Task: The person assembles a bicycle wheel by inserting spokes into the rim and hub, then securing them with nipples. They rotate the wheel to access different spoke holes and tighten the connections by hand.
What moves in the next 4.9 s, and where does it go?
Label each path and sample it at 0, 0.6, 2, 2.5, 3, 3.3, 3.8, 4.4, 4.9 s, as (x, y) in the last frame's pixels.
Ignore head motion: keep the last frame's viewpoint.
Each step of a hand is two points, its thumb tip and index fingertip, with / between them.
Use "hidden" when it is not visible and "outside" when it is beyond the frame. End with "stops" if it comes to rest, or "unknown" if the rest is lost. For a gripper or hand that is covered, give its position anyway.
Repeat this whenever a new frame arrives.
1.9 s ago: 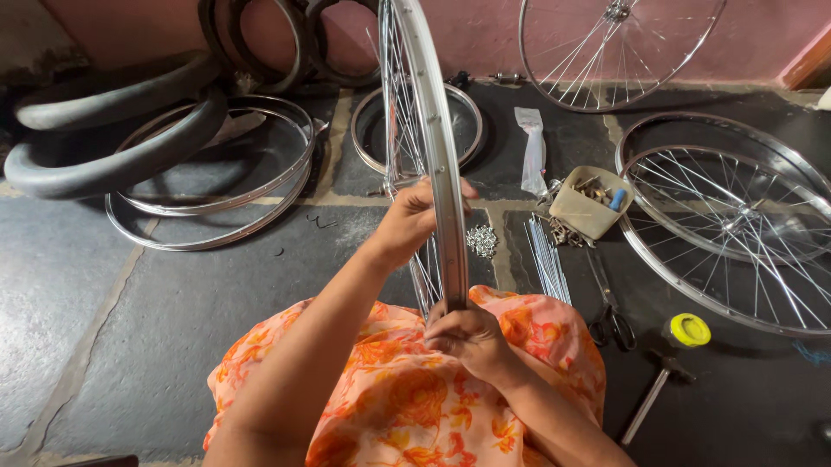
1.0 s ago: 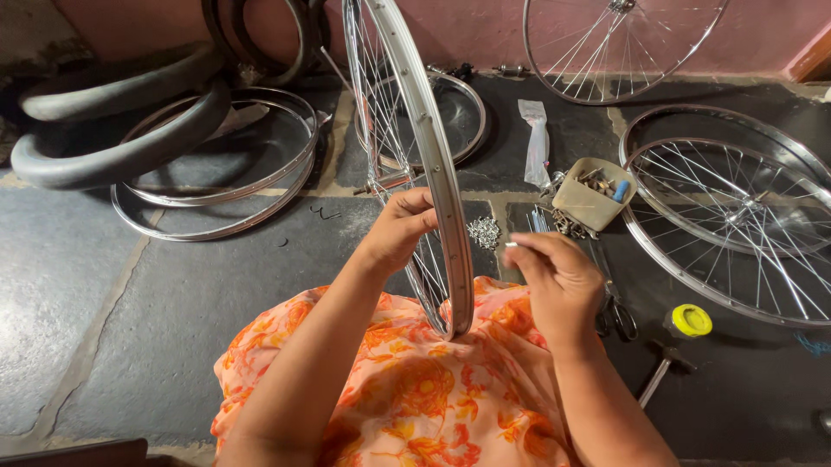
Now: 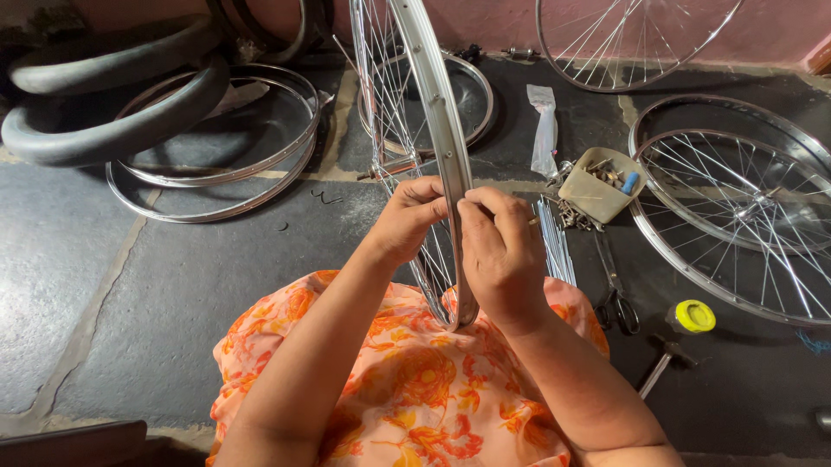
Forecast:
silver spoked bicycle wheel: (413, 153) (413, 153) (413, 153) (413, 149) (413, 147) (382, 147) (368, 146) (393, 141) (407, 140)
left hand: (450, 204)/(459, 199) (448, 209)/(456, 200) (452, 210)/(464, 209) (449, 207)/(464, 211) (447, 206)/(462, 205) (414, 226)/(398, 175) (271, 223)/(290, 175) (300, 235)/(325, 188) (328, 262)/(343, 226)
right hand: (467, 213)/(462, 201) (473, 228)/(460, 210) (450, 301)/(470, 276) (449, 301)/(468, 279) (446, 303)/(460, 279) (392, 322)/(392, 275) (421, 182)/(418, 171) (409, 138)/(403, 141) (428, 137)/(427, 136)

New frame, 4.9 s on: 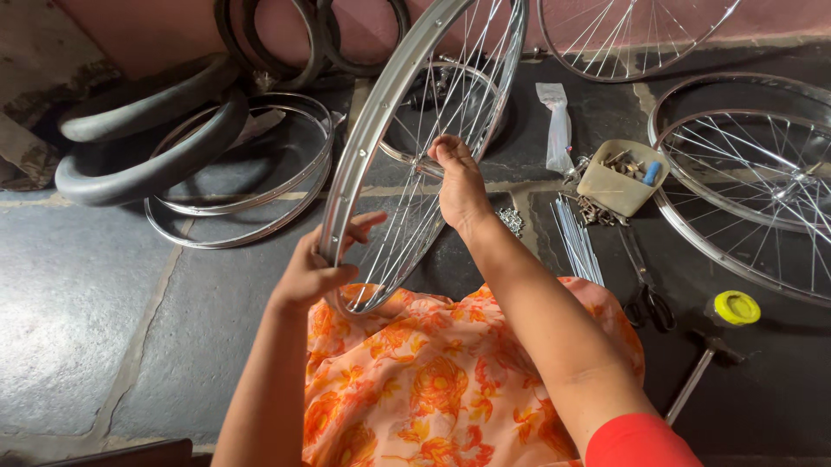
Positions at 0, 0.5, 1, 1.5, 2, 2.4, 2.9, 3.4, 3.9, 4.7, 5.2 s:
silver spoked bicycle wheel: (418, 153) (406, 159) (387, 167) (386, 162) (393, 164) (394, 165) (395, 166) (388, 173) (391, 154) (400, 145) (399, 155)
left hand: (350, 277)/(362, 241) (384, 201)/(347, 137) (371, 183)/(360, 170) (382, 186)/(360, 126) (395, 201)/(374, 138) (395, 208)/(370, 141) (400, 217)/(379, 149) (379, 217)/(377, 175) (329, 181)/(342, 137) (334, 175)/(350, 132) (391, 192)/(394, 154)
right hand: (439, 147)/(438, 146) (414, 166)/(412, 167) (380, 181)/(374, 171) (378, 181)/(384, 153) (379, 190)/(383, 170) (378, 198)/(383, 176) (385, 204)/(389, 183) (462, 203)/(468, 184) (518, 236)/(513, 231) (508, 239)/(512, 243) (476, 257)/(475, 252)

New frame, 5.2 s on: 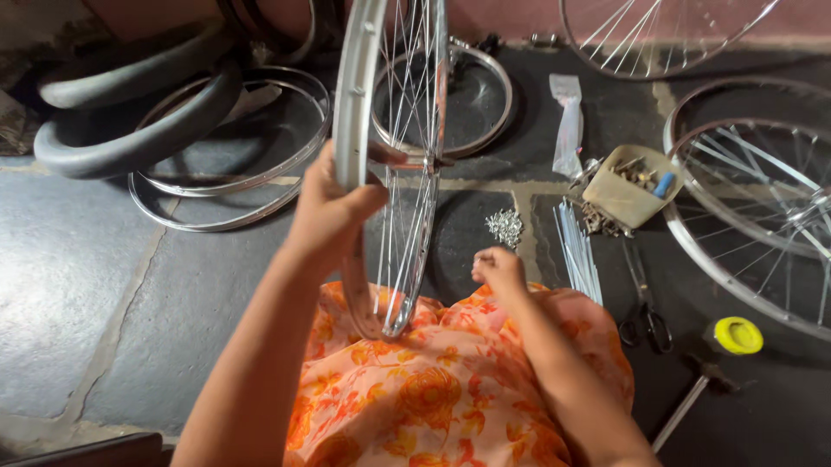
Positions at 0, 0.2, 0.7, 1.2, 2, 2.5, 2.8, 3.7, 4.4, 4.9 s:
silver spoked bicycle wheel: (392, 156) (399, 155) (424, 165) (408, 177) (401, 176) stops
small silver spoke nipple: hidden hidden hidden hidden hidden (510, 264) (477, 237) hidden (481, 225) hidden
left hand: (381, 195)/(386, 153) (426, 196)/(414, 156) (479, 236)/(469, 196) (488, 253)/(480, 222) (453, 221)/(461, 221) (458, 225)/(469, 218) (458, 221)/(468, 214) (453, 221)/(462, 211) (461, 224)/(470, 219) (466, 225)/(474, 222)
right hand: (472, 257)/(472, 252) (470, 265)/(466, 265) (456, 326)/(456, 320) (473, 336)/(471, 326) (472, 338)/(467, 333) (523, 277)/(522, 263) (490, 243)/(485, 235) (460, 241)/(454, 228) (491, 232)/(489, 221) (479, 232)/(472, 221)

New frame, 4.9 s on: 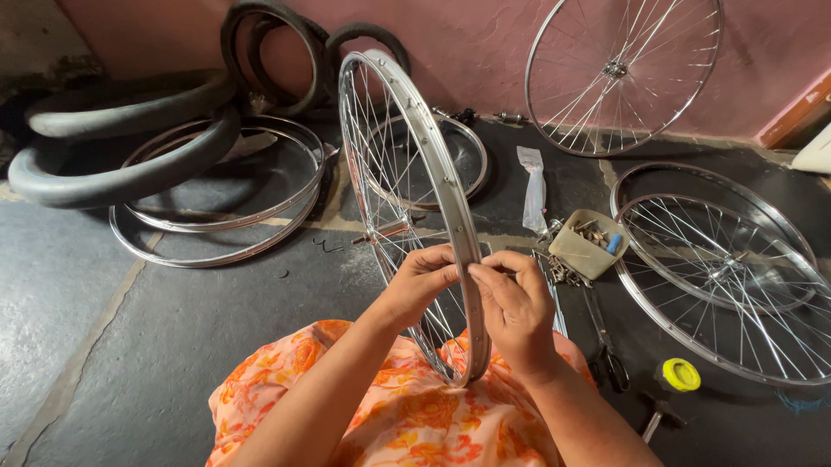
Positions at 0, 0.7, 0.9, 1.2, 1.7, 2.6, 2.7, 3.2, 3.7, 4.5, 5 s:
left hand: (461, 270)/(468, 268) (469, 278)/(473, 277) (470, 280)/(473, 279) (468, 278)/(476, 278) (471, 280)/(478, 279) (466, 275)/(472, 272) (465, 276)/(468, 272) (460, 280)/(465, 276) (485, 307)/(481, 292) (480, 312)/(479, 296) (478, 318)/(480, 297)
right hand: (478, 276)/(474, 266) (477, 288)/(480, 276) (482, 294)/(479, 277) (491, 295)/(482, 271) (494, 288)/(484, 269) (486, 286)/(480, 273) (482, 280)/(478, 267) (486, 289)/(475, 274) (461, 132)/(444, 114) (429, 112)/(410, 114) (487, 222)/(468, 192)

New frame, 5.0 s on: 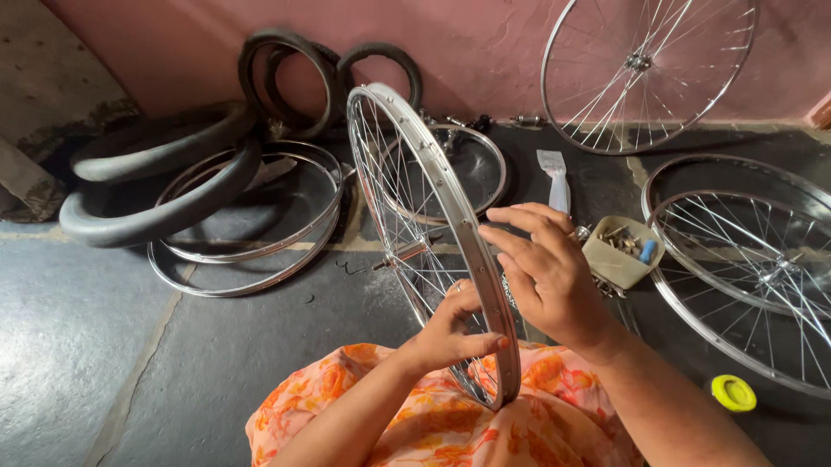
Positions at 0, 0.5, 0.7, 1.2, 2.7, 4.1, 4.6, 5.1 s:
left hand: (504, 346)/(505, 323) (481, 311)/(485, 303) (485, 310)/(490, 306) (487, 306)/(503, 304) (463, 289)/(460, 278) (458, 241)/(460, 234) (464, 241)/(462, 235) (455, 241)/(463, 230)
right hand: (505, 254)/(482, 227) (453, 137)/(417, 134) (446, 156)/(418, 146) (530, 294)/(533, 258) (476, 390)/(488, 344) (484, 392)/(496, 349) (480, 396)/(490, 352) (486, 406)/(496, 353)

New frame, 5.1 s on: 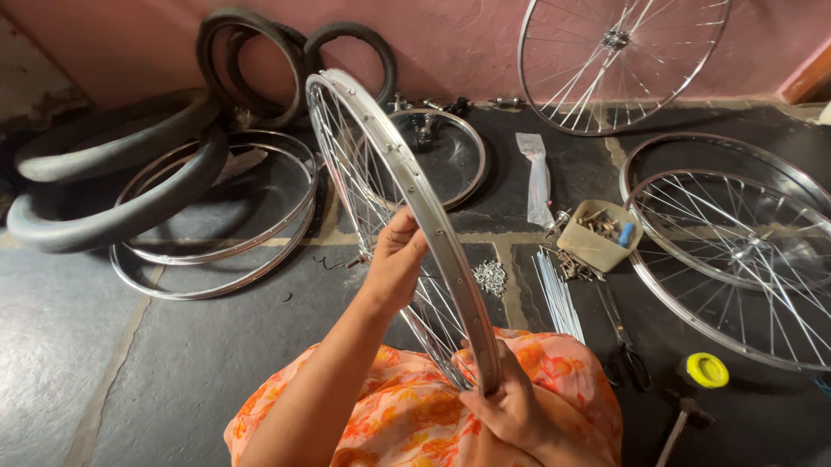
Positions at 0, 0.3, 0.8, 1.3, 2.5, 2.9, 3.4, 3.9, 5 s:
silver spoked bicycle wheel: (400, 233) (402, 235) (401, 236) (398, 231) (400, 233) (404, 234) (402, 236) (388, 228) (338, 186)
left hand: (430, 231)/(439, 220) (436, 225)/(449, 224) (439, 230)/(454, 232) (505, 325)/(493, 279) (459, 261)/(436, 193) (470, 275)/(449, 214) (485, 317)/(460, 251) (455, 321)/(458, 272) (247, 180)/(251, 134)
right hand: (468, 396)/(477, 342) (473, 371)/(510, 319) (472, 369)/(502, 325) (476, 374)/(486, 349) (527, 326)/(517, 278) (491, 223)/(450, 210) (488, 188)/(442, 177) (521, 271)/(502, 242) (520, 339)/(514, 308)

